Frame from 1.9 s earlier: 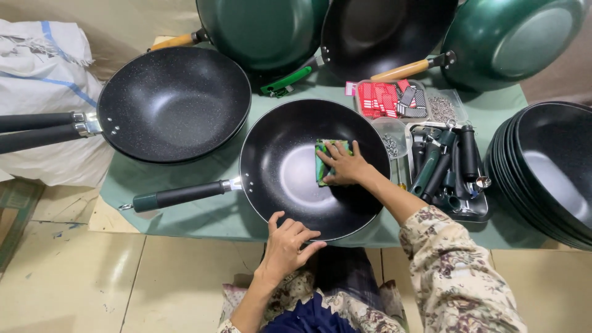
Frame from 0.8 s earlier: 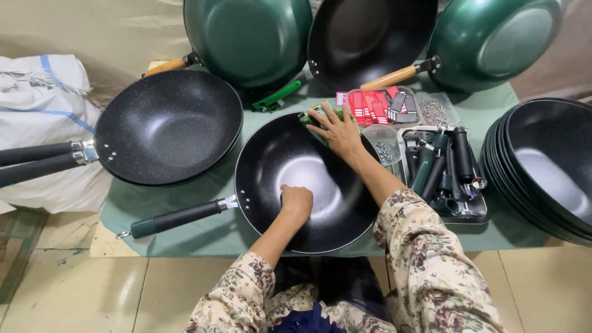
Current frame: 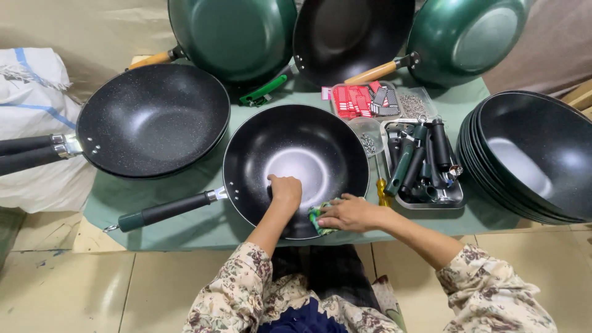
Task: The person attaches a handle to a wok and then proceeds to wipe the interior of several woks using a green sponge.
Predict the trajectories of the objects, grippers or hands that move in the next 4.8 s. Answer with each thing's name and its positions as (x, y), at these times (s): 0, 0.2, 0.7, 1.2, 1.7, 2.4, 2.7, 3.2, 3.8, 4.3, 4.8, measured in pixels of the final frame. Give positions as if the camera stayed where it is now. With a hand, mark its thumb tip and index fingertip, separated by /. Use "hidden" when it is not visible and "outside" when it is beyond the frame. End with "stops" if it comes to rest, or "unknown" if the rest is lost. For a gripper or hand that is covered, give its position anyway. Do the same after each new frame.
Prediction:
green patterned sponge cloth: (321, 219) (329, 206) (319, 203) (271, 199) (273, 206) (308, 169) (314, 167) (295, 142) (253, 170) (251, 118) (307, 107)
left hand: (288, 192)/(290, 192) (287, 192)/(289, 192) (326, 201)/(315, 174) (284, 223)/(288, 214) (296, 224)/(292, 223) (323, 190)/(328, 172) (323, 190)/(331, 173) (314, 161)/(313, 146) (268, 196)/(266, 179) (259, 140)/(266, 130) (310, 134)/(327, 118)
right hand: (315, 222)/(319, 223) (323, 212)/(325, 209) (320, 188)/(316, 180) (349, 180)/(347, 177) (349, 179)/(348, 177) (349, 181)/(348, 177) (348, 180)/(348, 176) (349, 182)/(347, 179) (347, 178)/(344, 176) (349, 182)/(345, 179) (349, 183)/(345, 179)

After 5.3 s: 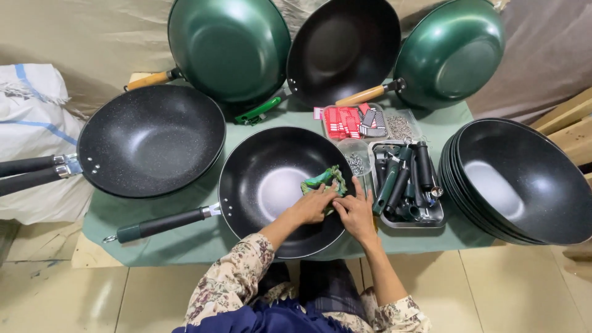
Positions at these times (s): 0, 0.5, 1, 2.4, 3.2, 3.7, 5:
green wok with black interior and black-green handle: (287, 191) (287, 191) (291, 191) (287, 191) (284, 191) (283, 186) (283, 225)
green patterned sponge cloth: (325, 184) (305, 210) (282, 162) (313, 222) (320, 139) (329, 129) (365, 223)
left hand: (322, 213)/(336, 199) (292, 210)/(298, 199) (201, 218)/(197, 215) (199, 215)/(199, 214) (194, 215)/(194, 215) (195, 222)/(196, 222) (202, 217)/(213, 213)
right hand: (332, 204)/(333, 202) (305, 221)/(298, 212) (268, 187)/(260, 166) (301, 244)/(297, 237) (326, 147)/(320, 130) (335, 140)/(329, 122) (358, 231)/(362, 238)

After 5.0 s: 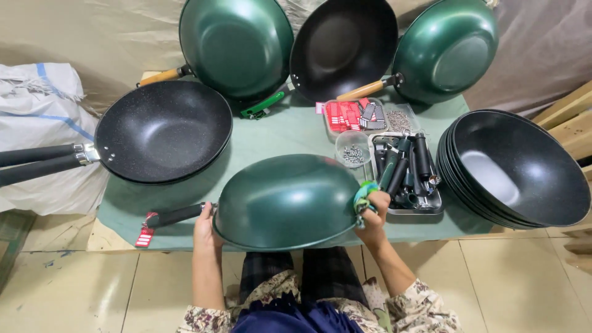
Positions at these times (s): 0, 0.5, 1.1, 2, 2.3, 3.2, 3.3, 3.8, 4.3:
green wok with black interior and black-green handle: (288, 202) (290, 204) (287, 184) (282, 185) stops
green patterned sponge cloth: (364, 200) (352, 220) (358, 198) (275, 172) (257, 155) (280, 129) (291, 132) (327, 163) (313, 209)
left hand: (211, 204)/(220, 200) (225, 203)/(238, 202) (229, 186)/(238, 184) (235, 191)/(237, 184) (233, 193)/(235, 186) (230, 197)/(231, 191) (229, 198)/(232, 193) (226, 200)/(228, 195) (225, 201)/(226, 197)
right hand: (358, 208)/(362, 214) (350, 220)/(349, 217) (348, 202)/(364, 183) (256, 191)/(252, 178) (238, 179)/(236, 170) (276, 124)/(278, 125) (288, 125)/(289, 123) (322, 170)/(323, 157) (292, 228)/(296, 211)

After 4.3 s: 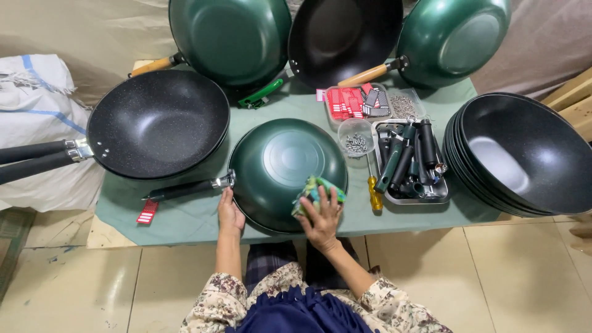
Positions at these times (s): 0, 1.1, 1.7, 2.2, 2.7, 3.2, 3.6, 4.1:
green patterned sponge cloth: (317, 195) (286, 207) (330, 168) (310, 142) (280, 174) (293, 128) (272, 157) (248, 141)
right hand: (297, 215)/(301, 197) (268, 227)/(260, 218) (320, 179)/(323, 165) (293, 155)/(294, 141) (262, 198)/(258, 179) (277, 137)/(278, 125) (259, 180)/(253, 161) (229, 161)/(230, 154)

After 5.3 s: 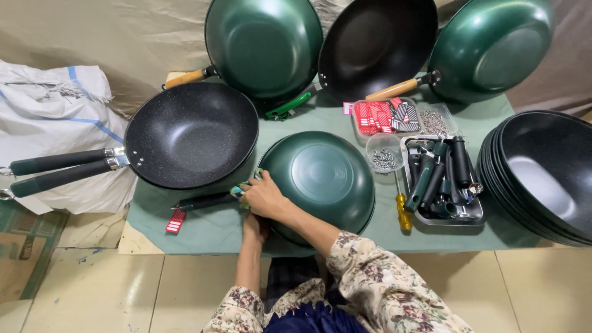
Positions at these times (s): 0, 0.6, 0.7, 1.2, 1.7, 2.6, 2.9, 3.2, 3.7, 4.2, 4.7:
green patterned sponge cloth: (246, 187) (301, 134) (294, 136) (301, 130) (336, 148) (333, 172) (317, 154) (284, 213) (356, 198) (343, 206) (349, 167)
right hand: (250, 202)/(243, 203) (283, 139)/(286, 135) (273, 150)/(276, 144) (283, 133)/(284, 132) (331, 160)/(332, 146) (316, 189)/(317, 174) (296, 171)/(297, 155) (276, 236)/(265, 228) (342, 213)/(347, 200) (324, 222)/(325, 207) (336, 178)/(338, 163)

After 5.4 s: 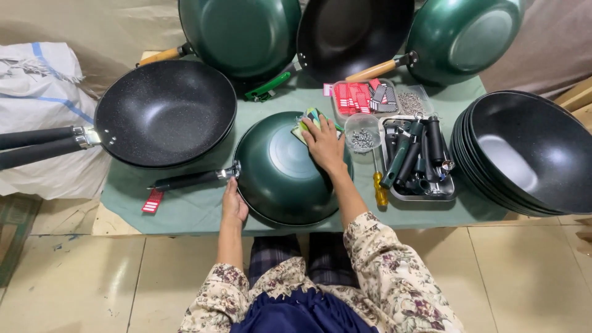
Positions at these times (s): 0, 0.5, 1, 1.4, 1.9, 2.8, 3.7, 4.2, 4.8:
green patterned sponge cloth: (312, 125) (265, 169) (268, 168) (257, 129) (259, 151) (314, 121) (274, 127) (301, 165) (253, 142)
left hand: (233, 178)/(237, 173) (232, 179)/(236, 174) (292, 182)/(281, 166) (271, 135)/(259, 121) (280, 165)/(264, 147) (340, 136)/(335, 127) (292, 142)/(284, 124) (319, 186)/(317, 165) (269, 157)/(258, 141)
right hand: (303, 132)/(303, 120) (249, 193)/(244, 176) (309, 140)/(308, 129) (309, 140)/(308, 129) (310, 140)/(308, 128) (345, 131)/(347, 119) (328, 134)/(329, 126) (322, 140)/(322, 131) (322, 140)/(322, 132)

